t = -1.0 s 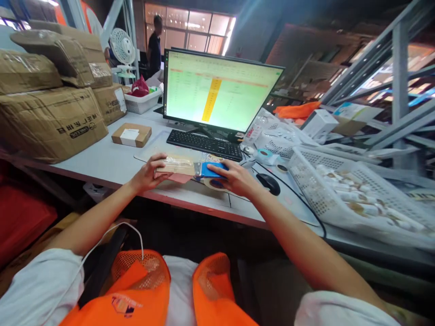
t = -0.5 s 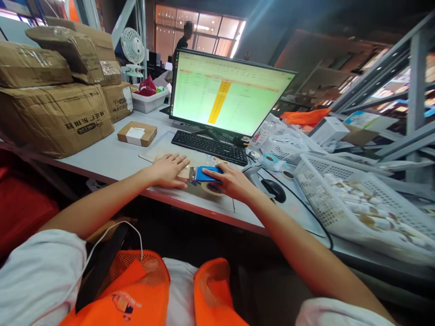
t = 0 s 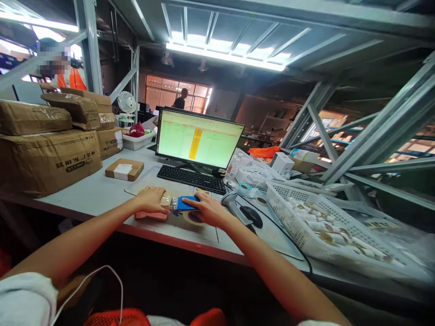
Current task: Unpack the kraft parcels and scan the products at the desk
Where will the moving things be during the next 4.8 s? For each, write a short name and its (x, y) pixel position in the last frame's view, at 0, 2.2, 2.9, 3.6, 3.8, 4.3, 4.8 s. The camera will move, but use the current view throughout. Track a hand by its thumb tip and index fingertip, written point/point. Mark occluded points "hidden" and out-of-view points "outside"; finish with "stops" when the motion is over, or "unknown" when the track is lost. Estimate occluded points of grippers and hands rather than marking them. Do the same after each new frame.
tape-wrapped kraft parcel: (154, 205) (84, 136) (136, 199) (136, 206) (135, 205) (131, 204) (125, 203)
blue tape dispenser: (187, 206) (174, 171) (158, 196) (158, 196) (158, 196) (158, 196) (150, 196)
left hand: (170, 214)/(164, 196) (121, 156)/(94, 123) (147, 208)/(133, 185) (143, 214)/(136, 191) (141, 213)/(131, 190) (135, 215)/(132, 202) (123, 215)/(127, 205)
right hand: (194, 212)/(183, 199) (180, 171)/(174, 164) (159, 189)/(156, 189) (142, 197)/(147, 204) (139, 197)/(145, 201) (137, 196)/(141, 189) (150, 189)/(152, 186)

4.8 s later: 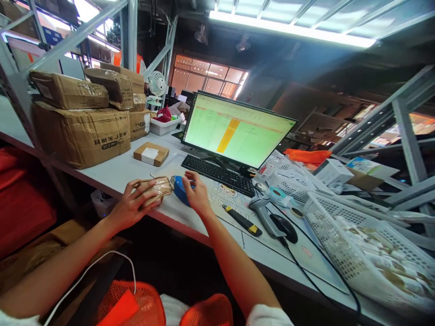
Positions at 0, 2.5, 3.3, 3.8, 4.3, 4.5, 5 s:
blue tape dispenser: (181, 187) (175, 141) stops
black computer mouse: (285, 227) (293, 214) (282, 219) (290, 224) (287, 222) stops
right hand: (180, 180)/(181, 176) (278, 216)/(277, 211) (278, 219)/(280, 214) (283, 222)/(283, 216) (283, 222)/(282, 218) stops

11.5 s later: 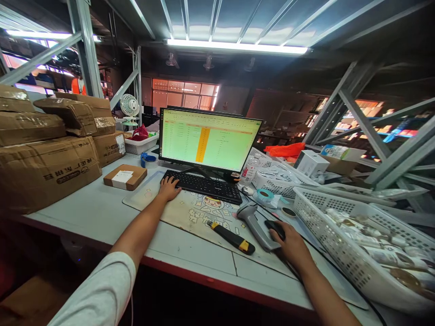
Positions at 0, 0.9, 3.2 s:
black computer mouse: (275, 229) (276, 230) (283, 238)
right hand: (272, 229)/(273, 222) (271, 228)/(270, 222) (247, 222)/(255, 214)

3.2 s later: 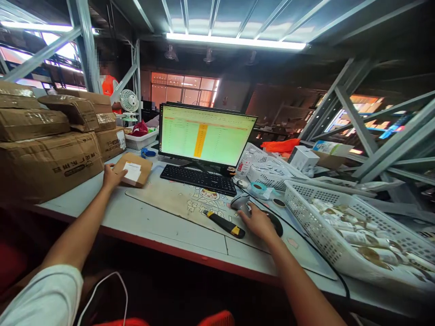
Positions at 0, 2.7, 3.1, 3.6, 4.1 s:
flat kraft box with white label: (133, 170) (176, 187) (170, 196) (169, 205) (169, 206)
black and yellow utility knife: (225, 224) (225, 224) (212, 217) (204, 206) (201, 214)
left hand: (126, 170)/(116, 164) (169, 201)/(162, 185) (155, 202)/(163, 191) (163, 195)/(159, 185) (169, 194)/(169, 188)

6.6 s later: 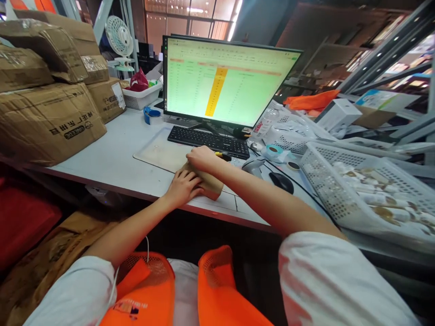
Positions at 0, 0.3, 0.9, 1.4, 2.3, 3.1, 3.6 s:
black and yellow utility knife: (220, 157) (273, 175) hidden hidden hidden (243, 182) hidden
left hand: (202, 189)/(202, 180) (203, 189)/(203, 179) (212, 196)/(211, 180) (212, 196)/(210, 180) (197, 188)/(190, 188) (200, 182)/(195, 170) (182, 155)/(185, 142)
right hand: (191, 159)/(192, 162) (233, 180)/(233, 183) (215, 165)/(215, 159) (211, 154)/(211, 153) (218, 146)/(220, 150) (238, 168)/(235, 172) (242, 180)/(238, 180)

